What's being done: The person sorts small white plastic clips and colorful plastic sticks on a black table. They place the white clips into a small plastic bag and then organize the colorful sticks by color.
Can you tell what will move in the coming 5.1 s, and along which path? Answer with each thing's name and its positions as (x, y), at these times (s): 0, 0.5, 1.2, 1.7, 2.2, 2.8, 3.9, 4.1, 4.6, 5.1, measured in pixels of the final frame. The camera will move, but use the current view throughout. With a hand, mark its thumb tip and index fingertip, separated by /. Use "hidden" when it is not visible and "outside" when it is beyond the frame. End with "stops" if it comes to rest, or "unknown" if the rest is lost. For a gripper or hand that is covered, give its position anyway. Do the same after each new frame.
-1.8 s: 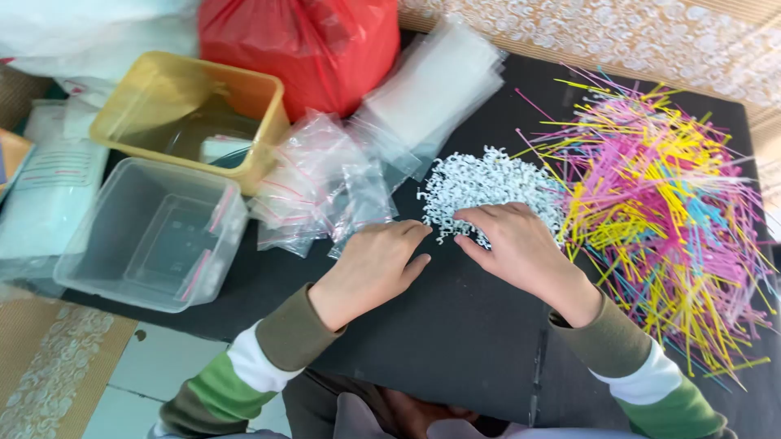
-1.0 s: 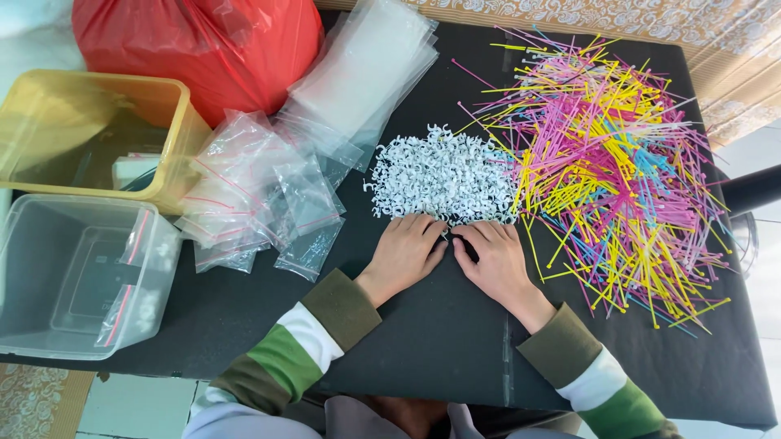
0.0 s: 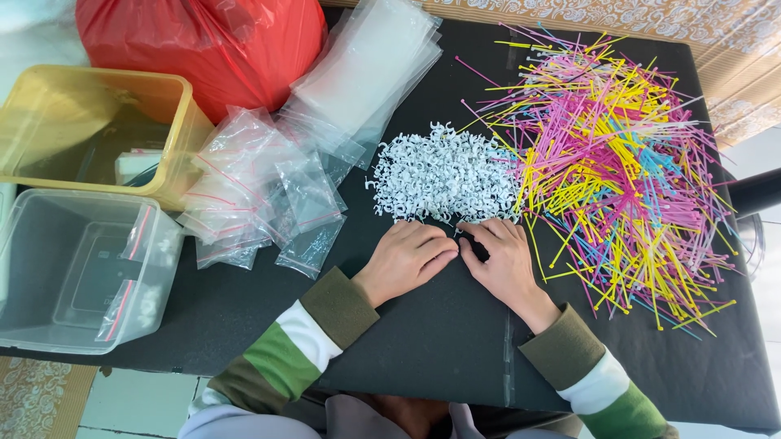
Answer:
left hand: (454, 252)/(453, 247) (448, 274)/(444, 254) (427, 248)/(428, 239) (432, 254)/(429, 246) (440, 291)/(430, 283) (419, 236)/(425, 228) (409, 235)/(409, 234) (392, 238)/(390, 231) (405, 250)/(404, 247) (432, 283)/(440, 280)
right hand: (464, 237)/(459, 225) (463, 239)/(457, 228) (458, 253)/(448, 251) (450, 247)/(448, 246) (453, 247)/(452, 248) (448, 266)/(448, 270) (463, 248)/(452, 242) (463, 260)/(450, 261) (475, 246)/(461, 233) (474, 245)/(465, 225)

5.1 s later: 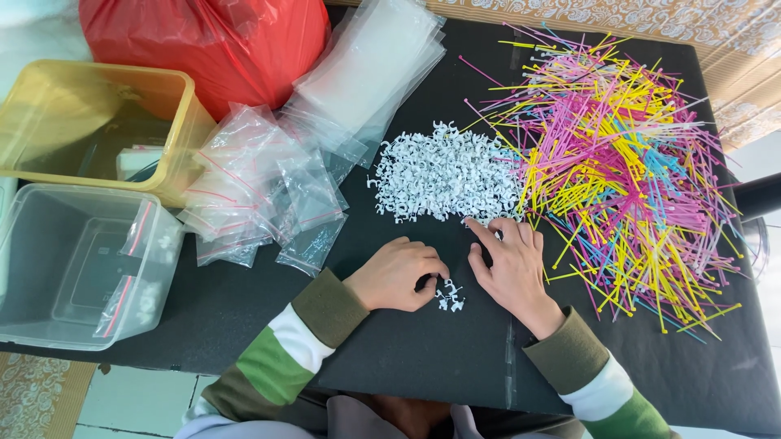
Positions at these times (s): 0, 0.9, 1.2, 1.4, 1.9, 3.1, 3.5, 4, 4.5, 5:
left hand: (435, 282)/(443, 279) (405, 232)/(407, 220) (408, 232)/(411, 223) (421, 248)/(420, 247) (439, 275)/(442, 272) (436, 264)/(434, 260) (426, 254)/(425, 255) (395, 228)/(394, 221) (397, 236)/(394, 241) (432, 289)/(433, 289)
right hand: (477, 245)/(469, 224) (467, 269)/(448, 281) (481, 252)/(458, 254) (498, 238)/(474, 227) (489, 243)/(468, 229) (482, 240)/(467, 231) (481, 241)/(467, 230) (480, 257)/(462, 261) (518, 234)/(494, 231) (495, 254)/(488, 244)

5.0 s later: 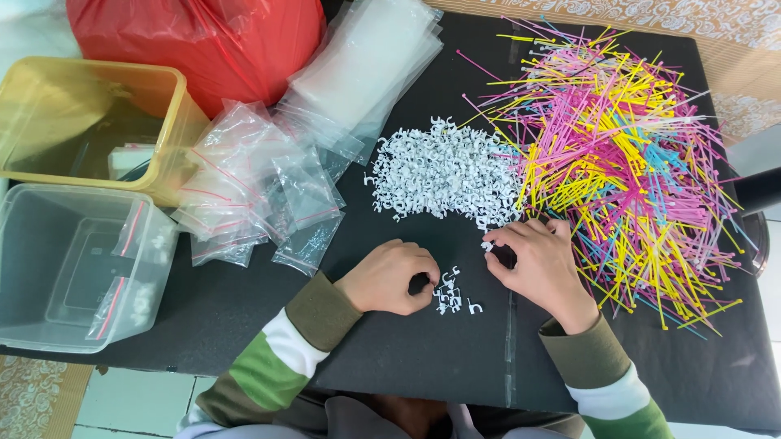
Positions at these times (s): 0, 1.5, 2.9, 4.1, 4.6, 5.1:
left hand: (431, 288)/(431, 287) (402, 235)/(399, 236) (441, 333)/(442, 263) (456, 300)/(455, 283) (423, 273)/(422, 256) (305, 255)/(296, 238)
right hand: (494, 251)/(488, 242) (478, 247)/(474, 234) (482, 326)/(457, 272) (466, 274)/(453, 258) (443, 279)/(433, 255) (328, 250)/(320, 230)

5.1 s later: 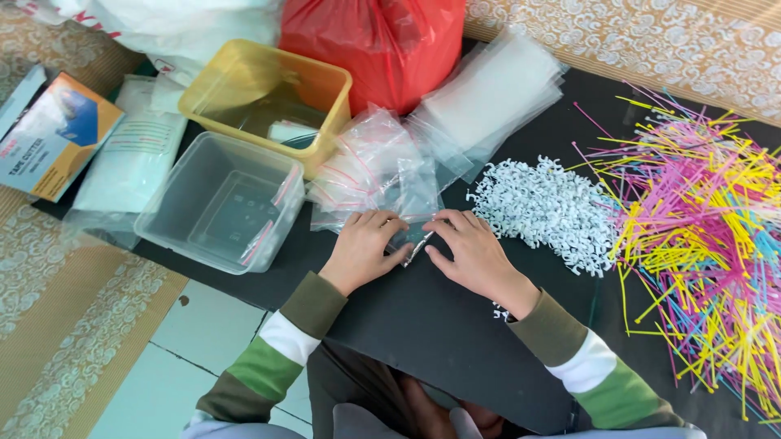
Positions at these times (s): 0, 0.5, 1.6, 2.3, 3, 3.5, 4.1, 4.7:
small clear zip bag: (414, 232) (405, 236) (523, 294) (523, 296) (513, 282) (493, 240) (497, 248) (497, 247)
left hand: (407, 246)/(404, 230) (405, 244)/(401, 233) (552, 277)/(546, 276) (546, 253)/(534, 275) (541, 264)/(539, 274) (494, 201)/(514, 222) (502, 209)/(521, 228) (504, 211)/(523, 229)
right hand: (431, 246)/(428, 228) (419, 236)/(417, 218) (558, 279)/(546, 274) (548, 289)/(551, 282) (558, 288)/(551, 284) (536, 308)/(525, 282) (546, 292)/(537, 281) (543, 299)/(537, 296)

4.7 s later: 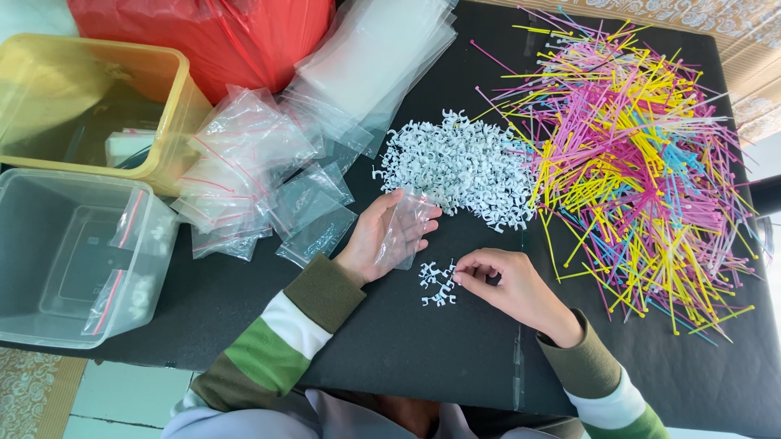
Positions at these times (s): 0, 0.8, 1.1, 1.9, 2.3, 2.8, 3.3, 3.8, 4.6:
small clear zip bag: (405, 230) (405, 231) (405, 232) (427, 266) (431, 282) (430, 282) (405, 231) stops
left hand: (402, 189)/(431, 202) (403, 190)/(430, 202) (403, 191)/(430, 203) (438, 238)/(465, 247) (451, 268)/(472, 271) (449, 267)/(471, 269) (391, 190)/(431, 200) (386, 186)/(426, 192) (388, 187)/(429, 194)
right hand: (459, 278)/(453, 276) (457, 270)/(449, 260) (458, 272)/(449, 263) (500, 245)/(500, 244) (470, 271)/(472, 267) (486, 270)/(473, 272) (462, 266)/(451, 250) (444, 273)/(433, 262) (448, 271)/(441, 256)

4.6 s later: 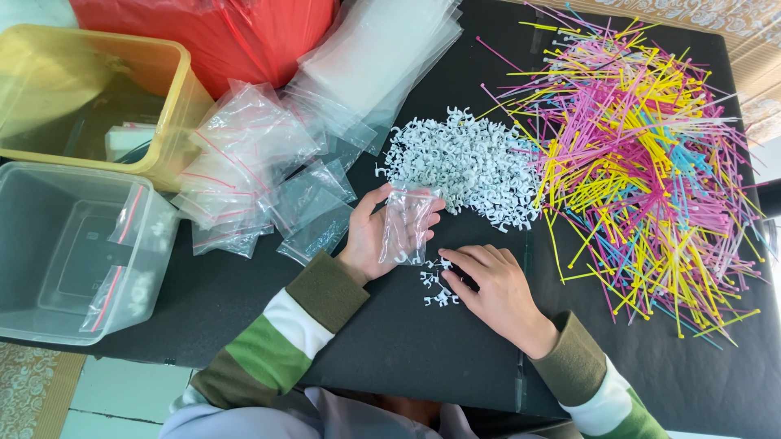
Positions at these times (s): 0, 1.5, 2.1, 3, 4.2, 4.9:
small clear zip bag: (408, 226) (427, 274) (411, 226) (411, 225) (433, 260) (431, 283)
left hand: (390, 184)/(431, 192) (443, 254)/(466, 260) (388, 184)/(435, 193) (389, 186)/(435, 193) (435, 228)/(465, 238) (451, 264)/(467, 259)
right hand: (449, 270)/(443, 255) (463, 270)/(463, 265) (460, 299)/(458, 264) (461, 294)/(452, 278) (485, 269)/(491, 257) (465, 280)/(468, 275)

